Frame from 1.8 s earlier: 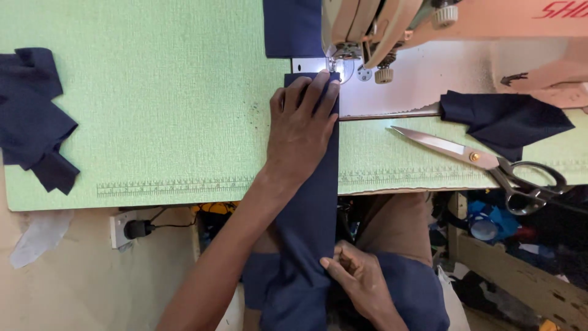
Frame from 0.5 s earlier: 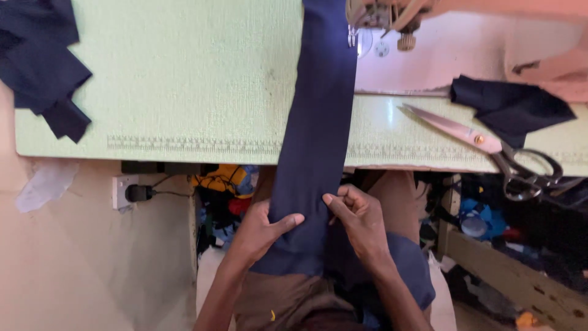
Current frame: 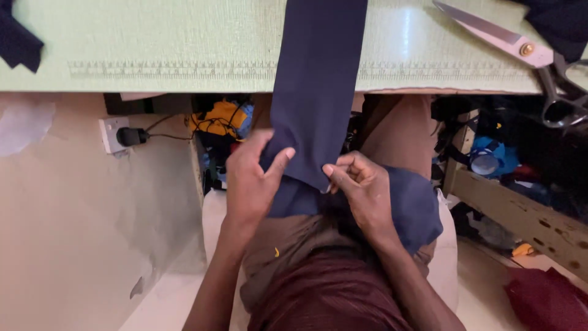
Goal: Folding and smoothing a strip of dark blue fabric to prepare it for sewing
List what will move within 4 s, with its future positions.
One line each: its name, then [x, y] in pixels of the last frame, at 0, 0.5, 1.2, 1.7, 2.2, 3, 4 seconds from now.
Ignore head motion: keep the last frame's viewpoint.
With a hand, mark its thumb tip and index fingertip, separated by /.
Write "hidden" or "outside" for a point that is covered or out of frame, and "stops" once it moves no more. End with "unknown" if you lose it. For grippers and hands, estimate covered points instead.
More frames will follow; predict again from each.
dark blue fabric strip: [317, 83] outside outside hidden hidden hidden hidden
dark blue fabric strip: [404, 204] [404, 204] [404, 204] [404, 204] [404, 204] [354, 182] [355, 184]
left hand: [293, 145]/[283, 136] [332, 61]/[350, 40] [335, 18]/[348, 1] outside [224, 152]/[236, 145] [227, 192]/[216, 180] [210, 190]/[212, 183]
right hand: [328, 167]/[332, 165] [335, 113]/[345, 103] [377, 1]/outside outside [306, 159]/[301, 154] [223, 186]/[222, 183] [223, 201]/[219, 198]

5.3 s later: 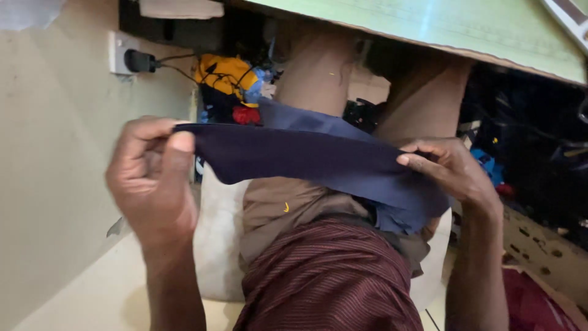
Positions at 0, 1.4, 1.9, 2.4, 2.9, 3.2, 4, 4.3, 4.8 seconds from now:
dark blue fabric strip: [308, 158] [358, 57] [350, 77] [350, 62] [367, 10] [356, 31] outside outside outside
left hand: [184, 136]/[174, 129] outside outside outside [335, 66]/[325, 50] [343, 89]/[329, 89] [409, 12]/outside [398, 6]/outside outside
right hand: [399, 160]/[396, 162] [347, 149]/[352, 149] [339, 148]/[351, 164] [340, 139]/[360, 156] [350, 101]/[366, 116] [359, 108]/[364, 112] [389, 51]/[404, 36] outside outside

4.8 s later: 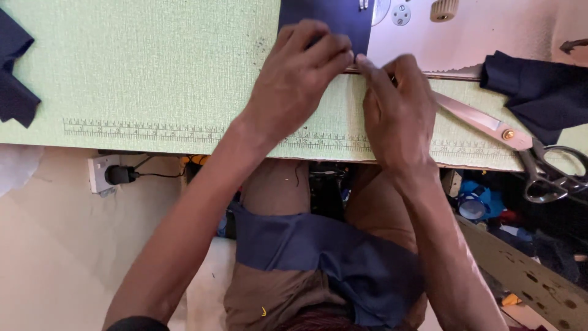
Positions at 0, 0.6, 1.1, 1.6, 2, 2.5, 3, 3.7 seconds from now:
dark blue fabric strip: [335, 253] [335, 253] [298, 255] [330, 261] [323, 253] [292, 275] [314, 304] [309, 315]
left hand: [342, 64]/[350, 53] [311, 115]/[318, 94] [234, 225]/[235, 206] [204, 230]/[203, 208] [229, 201]/[228, 184] [184, 242]/[171, 220] [183, 271]/[175, 254] [169, 289]/[172, 268]
right hand: [379, 78]/[365, 55] [362, 142]/[357, 139] [272, 233]/[270, 227] [232, 236]/[241, 228] [217, 260]/[220, 256] outside/[216, 325] [198, 290]/[201, 280] [191, 276]/[201, 273]

